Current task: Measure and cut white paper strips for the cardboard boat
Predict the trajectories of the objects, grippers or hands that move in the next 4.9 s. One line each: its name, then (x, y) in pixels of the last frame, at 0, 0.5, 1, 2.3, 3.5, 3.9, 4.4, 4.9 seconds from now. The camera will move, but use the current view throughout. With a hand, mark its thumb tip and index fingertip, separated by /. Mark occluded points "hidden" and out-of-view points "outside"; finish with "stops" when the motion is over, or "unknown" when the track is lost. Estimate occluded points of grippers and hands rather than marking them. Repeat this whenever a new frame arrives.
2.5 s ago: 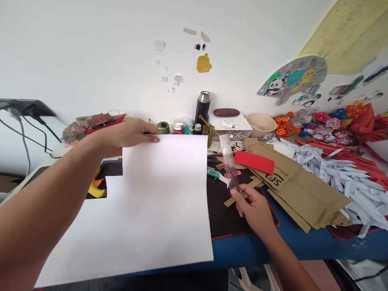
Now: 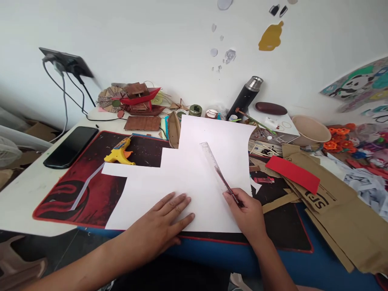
large white paper sheet with red back: (194, 178) (215, 171) (208, 173) (200, 170) stops
clear plastic ruler: (214, 168) (198, 172) (194, 160) (185, 194) (178, 202) stops
red pencil: (228, 187) (218, 194) (218, 192) (210, 183) (203, 176) stops
left hand: (178, 236)/(195, 216) (202, 216)/(211, 201) (208, 203)/(215, 193) (169, 187)/(172, 188) (171, 223)/(177, 207) (169, 226)/(175, 208) stops
right hand: (225, 193)/(224, 198) (215, 198)/(214, 203) (214, 194)/(214, 200) (211, 187)/(204, 183) (204, 178)/(203, 187) (204, 178)/(205, 189) stops

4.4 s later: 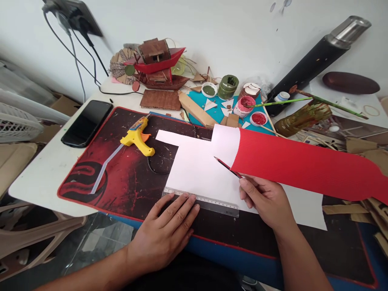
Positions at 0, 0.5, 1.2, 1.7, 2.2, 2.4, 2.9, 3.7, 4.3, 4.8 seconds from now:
red pencil: (235, 173) (235, 174) (234, 173) (234, 175) (223, 171) (223, 174) (223, 176) (231, 169) (273, 203) (274, 198)
right hand: (240, 178)/(238, 191) (240, 178)/(238, 190) (239, 178)/(239, 193) (241, 181)/(236, 194) (248, 186)/(241, 199) (249, 188)/(243, 202) (257, 192)/(246, 195) (286, 213)/(252, 198) (279, 219)/(252, 207) (274, 203)/(251, 199)

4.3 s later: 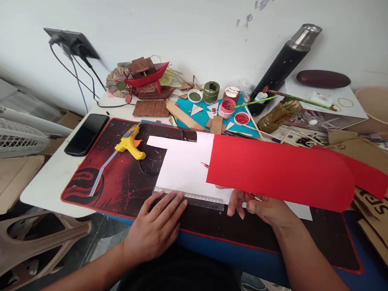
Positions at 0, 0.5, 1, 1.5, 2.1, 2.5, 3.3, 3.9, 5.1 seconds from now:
red pencil: (246, 192) (246, 188) (241, 193) (244, 190) (255, 188) stops
right hand: (247, 205)/(230, 199) (244, 192)/(228, 191) (238, 181)/(236, 197) (238, 181)/(230, 192) (244, 172)/(243, 194) (243, 173)/(243, 195) (241, 173)/(243, 194) (241, 172)/(241, 194) (246, 170)/(245, 193)

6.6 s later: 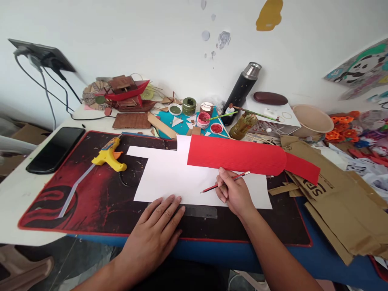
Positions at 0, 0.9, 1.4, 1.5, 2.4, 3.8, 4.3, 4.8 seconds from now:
red pencil: (225, 183) (220, 183) (223, 175) (220, 173) (218, 178) (224, 172) stops
brown cardboard boat hull: (162, 127) (162, 127) (162, 127) (162, 127) (167, 120) (172, 185) (170, 183) (170, 183)
left hand: (183, 227)/(186, 209) (176, 224)/(181, 209) (178, 215)/(182, 208) (177, 213)/(182, 208) (152, 121)/(154, 122) (140, 192)/(153, 188) (163, 218)/(169, 209) (162, 217)/(168, 207)
right hand: (220, 167)/(220, 186) (215, 167)/(215, 187) (217, 159)/(217, 178) (215, 158)/(215, 178) (213, 162)/(211, 181) (221, 159)/(219, 176) stops

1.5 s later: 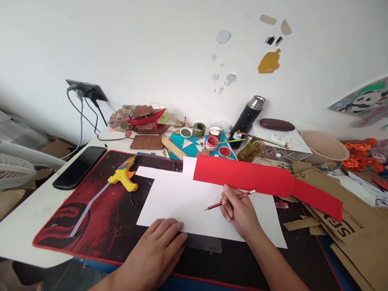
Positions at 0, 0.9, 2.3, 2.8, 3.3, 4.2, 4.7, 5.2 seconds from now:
clear plastic ruler: (187, 240) (184, 240) (184, 240) (185, 240) (185, 239) (191, 256) (196, 220) (197, 228)
brown cardboard boat hull: (173, 149) (179, 143) (181, 210) (179, 208) (179, 208) (179, 208) (180, 206) (181, 209)
left hand: (185, 243)/(189, 238) (165, 144)/(167, 145) (149, 216)/(162, 212) (170, 248)/(175, 237) (168, 246)/(175, 235) (154, 262)/(172, 253) (166, 222)/(180, 214) (173, 229)/(181, 215)

